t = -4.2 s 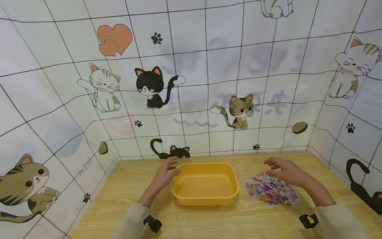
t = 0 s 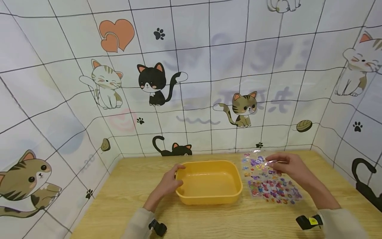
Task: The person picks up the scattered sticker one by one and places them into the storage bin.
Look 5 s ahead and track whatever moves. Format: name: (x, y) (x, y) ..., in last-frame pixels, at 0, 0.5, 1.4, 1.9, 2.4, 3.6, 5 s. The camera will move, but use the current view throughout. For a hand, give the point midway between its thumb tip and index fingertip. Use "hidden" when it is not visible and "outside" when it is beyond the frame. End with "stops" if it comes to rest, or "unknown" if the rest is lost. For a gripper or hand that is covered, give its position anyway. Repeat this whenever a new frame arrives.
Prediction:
clear sheet of purple number stickers: (258, 165) (239, 166) (218, 174) (213, 180) (207, 184) (212, 187) (212, 187)
right hand: (271, 162) (250, 160) (223, 164) (214, 168) (216, 174) (222, 181) (229, 163)

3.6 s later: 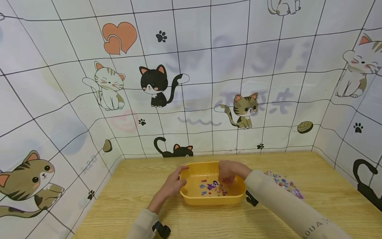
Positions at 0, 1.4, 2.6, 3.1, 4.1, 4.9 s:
right hand: (223, 181) (230, 164) (279, 181) (283, 187) (283, 187) (287, 186)

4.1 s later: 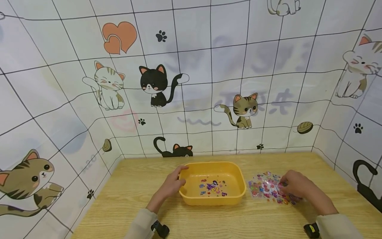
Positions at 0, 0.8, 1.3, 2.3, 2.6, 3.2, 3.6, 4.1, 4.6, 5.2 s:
clear sheet of colorful small stickers: (273, 187) (273, 187) (273, 187) (274, 180) (274, 176) (274, 173) (274, 170) (272, 168) (270, 166) (267, 164)
right hand: (282, 188) (286, 187) (285, 188) (288, 170) (288, 168) (288, 166) (288, 164) (286, 162) (284, 160) (280, 158)

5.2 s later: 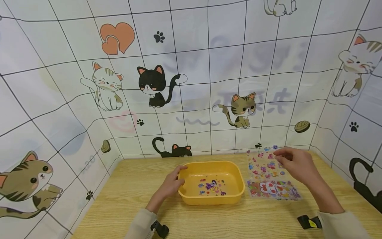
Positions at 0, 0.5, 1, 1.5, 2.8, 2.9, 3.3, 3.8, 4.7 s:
clear sheet of colorful small stickers: (265, 163) (260, 163) (252, 164) (236, 165) (218, 170) (216, 171) (213, 176) (211, 181) (209, 184)
right hand: (278, 156) (273, 155) (265, 155) (248, 157) (224, 160) (222, 161) (216, 163) (214, 166) (222, 172)

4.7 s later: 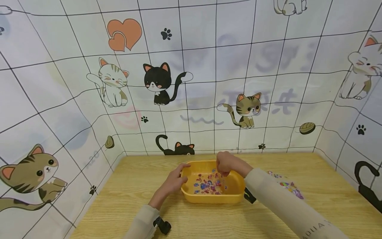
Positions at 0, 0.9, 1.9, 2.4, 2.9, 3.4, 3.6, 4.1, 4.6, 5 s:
right hand: (225, 172) (225, 178) (223, 179) (227, 170) (246, 165) (262, 171) (265, 173) (280, 180) (287, 188) (287, 190)

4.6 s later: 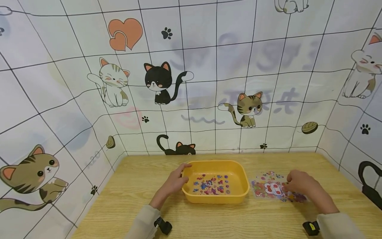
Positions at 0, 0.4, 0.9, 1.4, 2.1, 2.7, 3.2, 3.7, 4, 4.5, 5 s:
sticker sheet with white and red cartoon: (275, 189) (275, 189) (275, 189) (275, 189) (275, 189) (275, 189) (274, 189) (273, 185) (273, 183) (274, 174) (277, 168)

